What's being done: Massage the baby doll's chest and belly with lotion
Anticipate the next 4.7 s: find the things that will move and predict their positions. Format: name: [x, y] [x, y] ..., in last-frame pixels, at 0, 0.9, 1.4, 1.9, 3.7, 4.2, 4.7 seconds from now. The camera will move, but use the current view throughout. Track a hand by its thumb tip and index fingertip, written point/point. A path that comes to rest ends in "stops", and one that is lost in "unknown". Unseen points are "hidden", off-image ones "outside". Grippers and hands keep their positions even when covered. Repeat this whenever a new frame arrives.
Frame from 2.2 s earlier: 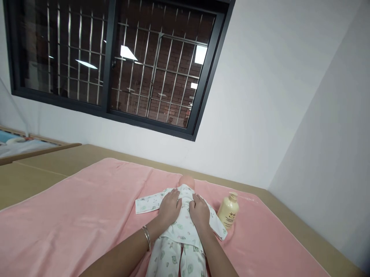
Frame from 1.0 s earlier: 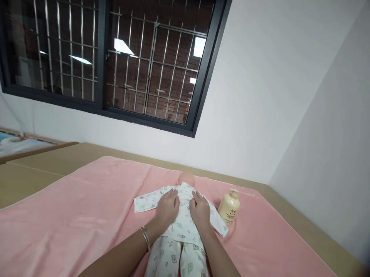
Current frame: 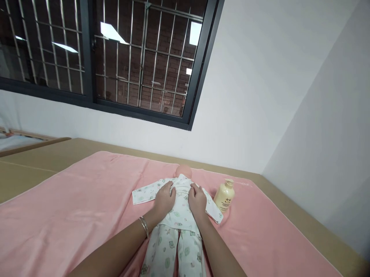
left hand: [173, 187]/[175, 181] [175, 184]/[174, 175] [174, 184]/[175, 178] [175, 186]/[175, 177] [188, 169]/[193, 163] [179, 171]/[203, 183] [200, 181]/[206, 176]
right hand: [193, 188]/[189, 184] [192, 183]/[191, 180] [182, 188]/[184, 176] [182, 188]/[183, 178] [179, 204]/[179, 175] [171, 220]/[171, 186] [164, 252]/[160, 207]

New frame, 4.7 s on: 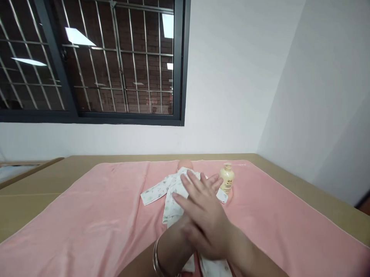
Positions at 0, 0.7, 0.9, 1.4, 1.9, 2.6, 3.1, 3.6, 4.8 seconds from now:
left hand: [202, 169]/[206, 164] [185, 170]/[180, 152] [181, 162]/[179, 154] [178, 173]/[180, 171] [178, 176]/[176, 170] [180, 178]/[180, 173] [180, 178]/[180, 172] [183, 177]/[180, 171] [183, 178]/[180, 173]
right hand: [183, 229]/[172, 196] [202, 192]/[184, 184] [196, 175]/[192, 171] [190, 190]/[185, 181] [185, 185]/[180, 177] [189, 184]/[189, 176] [189, 182]/[186, 176] [189, 178]/[190, 173] [188, 179]/[189, 173]

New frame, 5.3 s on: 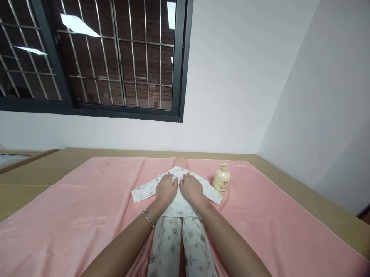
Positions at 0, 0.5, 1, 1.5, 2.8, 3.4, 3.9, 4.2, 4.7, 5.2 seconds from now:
left hand: [176, 178]/[174, 174] [177, 179]/[176, 174] [178, 179]/[174, 174] [177, 179]/[177, 173] [177, 177]/[175, 170] [178, 178]/[175, 171] [178, 177]/[174, 173] [177, 178]/[176, 182] [178, 179]/[179, 180] [177, 180]/[179, 180]

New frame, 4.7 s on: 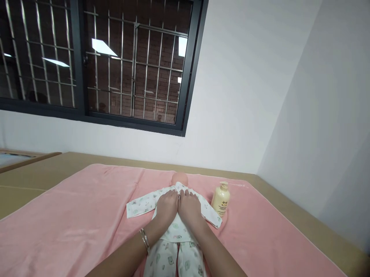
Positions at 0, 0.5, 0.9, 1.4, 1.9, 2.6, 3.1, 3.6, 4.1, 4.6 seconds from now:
left hand: [176, 194]/[178, 195] [175, 195]/[178, 194] [177, 194]/[174, 186] [176, 195]/[174, 188] [177, 196]/[175, 198] [177, 196]/[176, 189] [176, 196]/[176, 189] [176, 196]/[178, 189] [176, 197]/[176, 192] [176, 198]/[175, 198]

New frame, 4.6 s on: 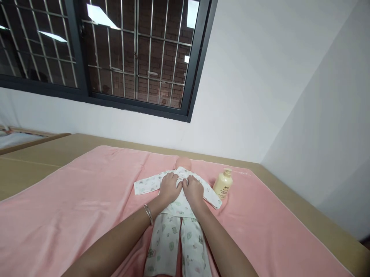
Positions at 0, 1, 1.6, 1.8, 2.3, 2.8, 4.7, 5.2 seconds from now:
left hand: [180, 181]/[179, 181] [181, 181]/[180, 172] stops
right hand: [186, 179]/[187, 180] [186, 178]/[186, 171] [186, 179]/[186, 171] [186, 179]/[186, 171] [180, 181]/[179, 172] [180, 179]/[179, 169] unknown

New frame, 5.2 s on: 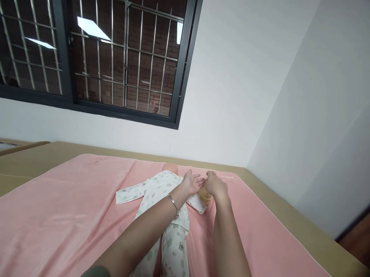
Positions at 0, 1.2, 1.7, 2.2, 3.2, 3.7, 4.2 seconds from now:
left hand: [192, 170]/[201, 174] [170, 183]/[180, 186] [147, 167]/[165, 166] [152, 176]/[164, 167] [160, 182]/[167, 173] [115, 164]/[135, 155] [165, 195]/[170, 179]
right hand: [209, 180]/[207, 176] [208, 173]/[207, 175] [145, 198]/[147, 175] [118, 240]/[121, 197] [155, 197]/[151, 193] [110, 251]/[126, 201] [164, 211]/[150, 185]

